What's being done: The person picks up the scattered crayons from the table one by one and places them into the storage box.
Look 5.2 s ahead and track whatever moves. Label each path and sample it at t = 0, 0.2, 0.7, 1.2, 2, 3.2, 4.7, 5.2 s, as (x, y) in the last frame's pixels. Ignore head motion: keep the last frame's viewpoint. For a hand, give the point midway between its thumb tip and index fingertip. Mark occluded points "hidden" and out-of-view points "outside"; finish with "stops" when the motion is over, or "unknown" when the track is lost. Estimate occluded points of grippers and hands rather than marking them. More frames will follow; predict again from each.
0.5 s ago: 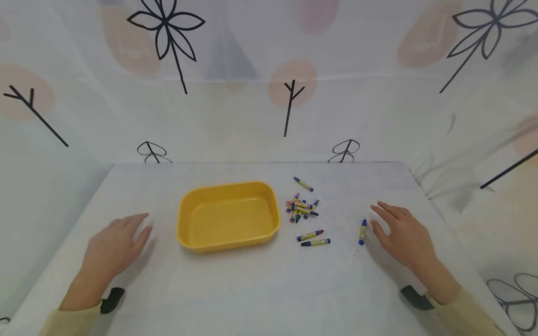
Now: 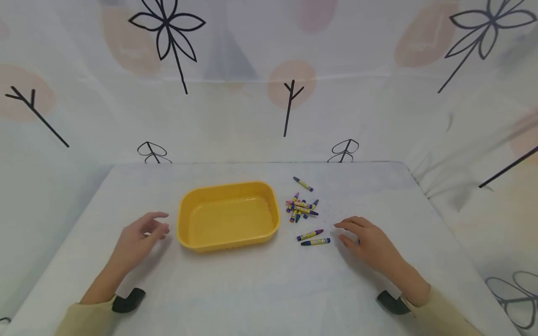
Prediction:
dark blue crayon with yellow wrapper: (315, 242) (315, 242) (313, 243) (314, 244) (287, 201) (219, 204) (224, 220) (224, 220)
left hand: (174, 220) (181, 218) (196, 216) stops
right hand: (346, 234) (335, 241) (328, 248) (329, 247) (297, 205) (229, 204) (239, 195) (319, 203)

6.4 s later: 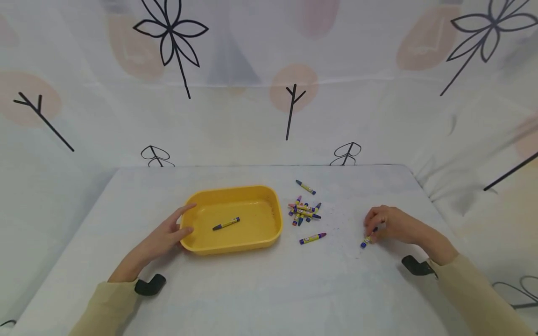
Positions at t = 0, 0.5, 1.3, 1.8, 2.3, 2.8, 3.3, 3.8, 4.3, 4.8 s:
blue crayon with yellow wrapper: (369, 237) (346, 221) (291, 192) (248, 186) (228, 194) (228, 210) (232, 217) stops
right hand: (377, 240) (354, 221) (296, 194) (253, 187) (233, 195) (233, 211) (235, 213) (252, 193) (304, 215) (320, 238)

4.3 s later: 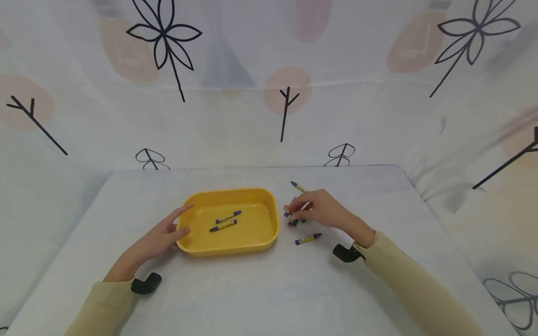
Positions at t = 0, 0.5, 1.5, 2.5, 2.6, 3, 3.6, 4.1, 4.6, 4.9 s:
purple crayon with yellow wrapper: (308, 239) (308, 239) (304, 233) (242, 192) (234, 189) (222, 190) (227, 207) (226, 214) stops
right hand: (299, 215) (315, 238) (312, 236) (249, 196) (241, 193) (230, 193) (234, 208) (232, 209) (259, 186) (292, 193)

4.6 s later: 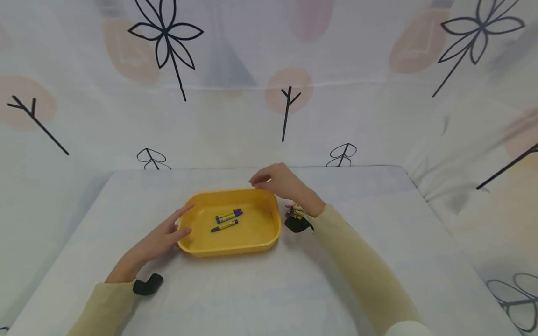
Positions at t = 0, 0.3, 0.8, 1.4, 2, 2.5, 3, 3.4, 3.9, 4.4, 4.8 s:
pink crayon with yellow wrapper: (298, 208) (298, 208) (298, 208) (299, 203) (290, 191) (255, 183) (230, 179) (221, 194) (222, 210) (225, 216) (225, 216)
right hand: (260, 186) (294, 193) (311, 208) (312, 204) (302, 194) (267, 185) (240, 182) (233, 196) (234, 209) (236, 211) (239, 199)

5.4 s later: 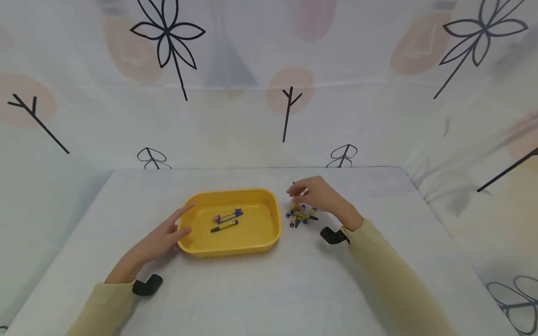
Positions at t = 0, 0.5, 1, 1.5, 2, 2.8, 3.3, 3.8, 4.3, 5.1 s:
navy crayon with yellow wrapper: (306, 217) (306, 217) (303, 216) (299, 203) (273, 189) (231, 181) (227, 191) (229, 207) (231, 216) (233, 220)
right hand: (298, 198) (312, 216) (312, 218) (306, 206) (280, 190) (237, 183) (235, 193) (237, 207) (239, 211) (257, 195)

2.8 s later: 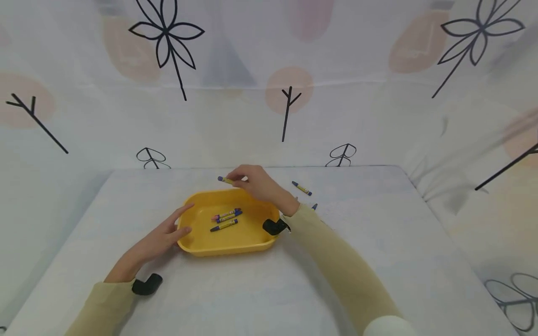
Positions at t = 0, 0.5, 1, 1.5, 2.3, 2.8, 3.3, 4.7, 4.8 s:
navy crayon with yellow wrapper: (230, 181) (226, 191) (229, 206) (231, 215) (233, 220) stops
gray crayon with yellow wrapper: (314, 207) (314, 207) (314, 207) (314, 207) (314, 207) (314, 207) (312, 213) (289, 194) (284, 191)
right hand: (237, 183) (234, 193) (236, 207) (238, 210) (256, 195) (307, 197) (321, 215) (296, 198) (292, 195)

